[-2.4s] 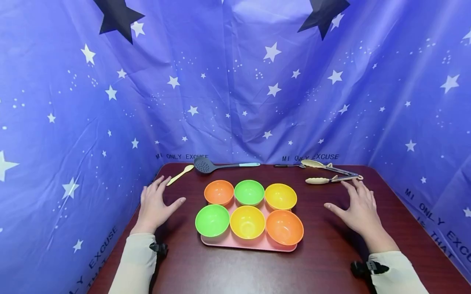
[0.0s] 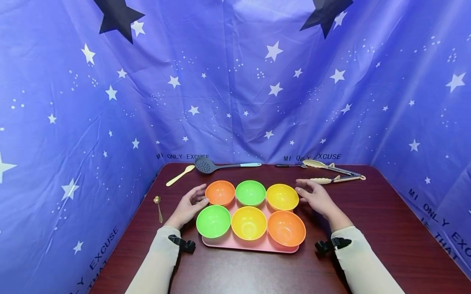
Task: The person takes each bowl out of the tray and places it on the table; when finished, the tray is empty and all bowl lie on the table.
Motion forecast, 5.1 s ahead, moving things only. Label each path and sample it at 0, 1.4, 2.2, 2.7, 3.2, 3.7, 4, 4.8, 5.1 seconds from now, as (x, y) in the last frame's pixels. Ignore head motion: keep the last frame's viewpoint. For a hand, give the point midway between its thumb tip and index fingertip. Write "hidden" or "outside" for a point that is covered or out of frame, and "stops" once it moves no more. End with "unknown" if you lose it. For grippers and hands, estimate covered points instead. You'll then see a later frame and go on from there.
yellow plastic bowl: (282, 198) (282, 198) (283, 195) (288, 191) (298, 188) (303, 191) (305, 195) stops
right hand: (301, 185) (296, 190) (298, 189) (303, 185) (313, 183) (318, 184) (319, 188) (320, 192) (319, 193)

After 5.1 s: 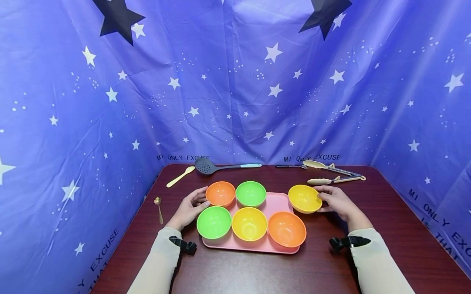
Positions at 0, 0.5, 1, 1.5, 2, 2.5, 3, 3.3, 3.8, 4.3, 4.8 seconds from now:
right hand: (319, 193) (320, 193) (320, 186) (318, 182) (308, 176) (288, 173) (275, 175) (270, 178) (265, 182) (262, 185) (262, 186)

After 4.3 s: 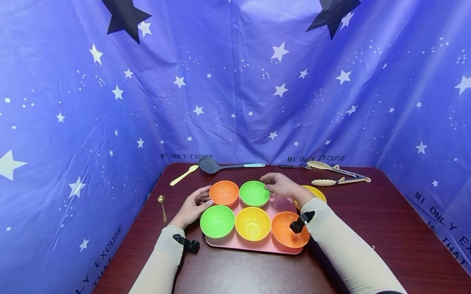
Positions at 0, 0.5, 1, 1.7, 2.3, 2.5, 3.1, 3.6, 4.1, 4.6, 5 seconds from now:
green plastic bowl: (255, 194) (255, 194) (256, 192) (258, 190) (265, 186) (268, 185) (280, 185) (296, 183) (312, 185) (323, 188) (336, 190)

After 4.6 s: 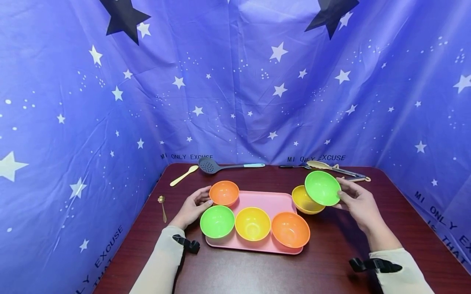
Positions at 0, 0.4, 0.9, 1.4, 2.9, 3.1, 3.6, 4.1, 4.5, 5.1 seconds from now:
green plastic bowl: (322, 188) (335, 190) (345, 193) (348, 198) (344, 203) stops
right hand: (341, 186) (353, 187) (364, 192) (366, 196) (363, 202) (364, 202) (365, 202) (370, 197) (366, 189) (341, 177)

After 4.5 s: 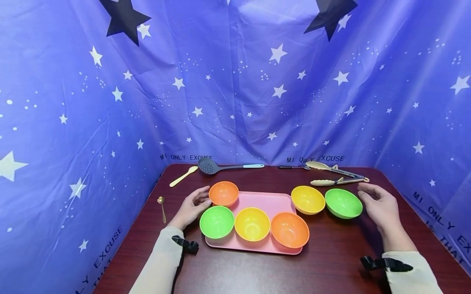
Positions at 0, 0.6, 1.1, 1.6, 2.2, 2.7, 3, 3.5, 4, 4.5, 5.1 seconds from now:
left hand: (213, 194) (208, 196) (207, 208) (208, 219) stops
right hand: (365, 189) (340, 177) (318, 173) (301, 171) (288, 169) (277, 168) (267, 169) (253, 174) (244, 178) (238, 181) (237, 183)

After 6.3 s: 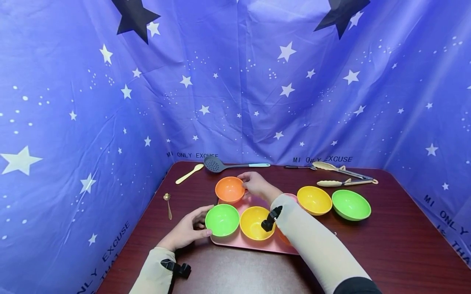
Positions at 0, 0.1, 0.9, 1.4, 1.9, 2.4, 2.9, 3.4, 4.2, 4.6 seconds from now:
orange plastic bowl: (230, 190) (230, 189) (236, 174) (252, 174) (270, 177) (294, 182) (320, 188) (345, 190) (379, 195) (392, 200)
right hand: (243, 183) (243, 182) (249, 168) (266, 167) (286, 170) (312, 177) (338, 185) (364, 189) (400, 198) (413, 206)

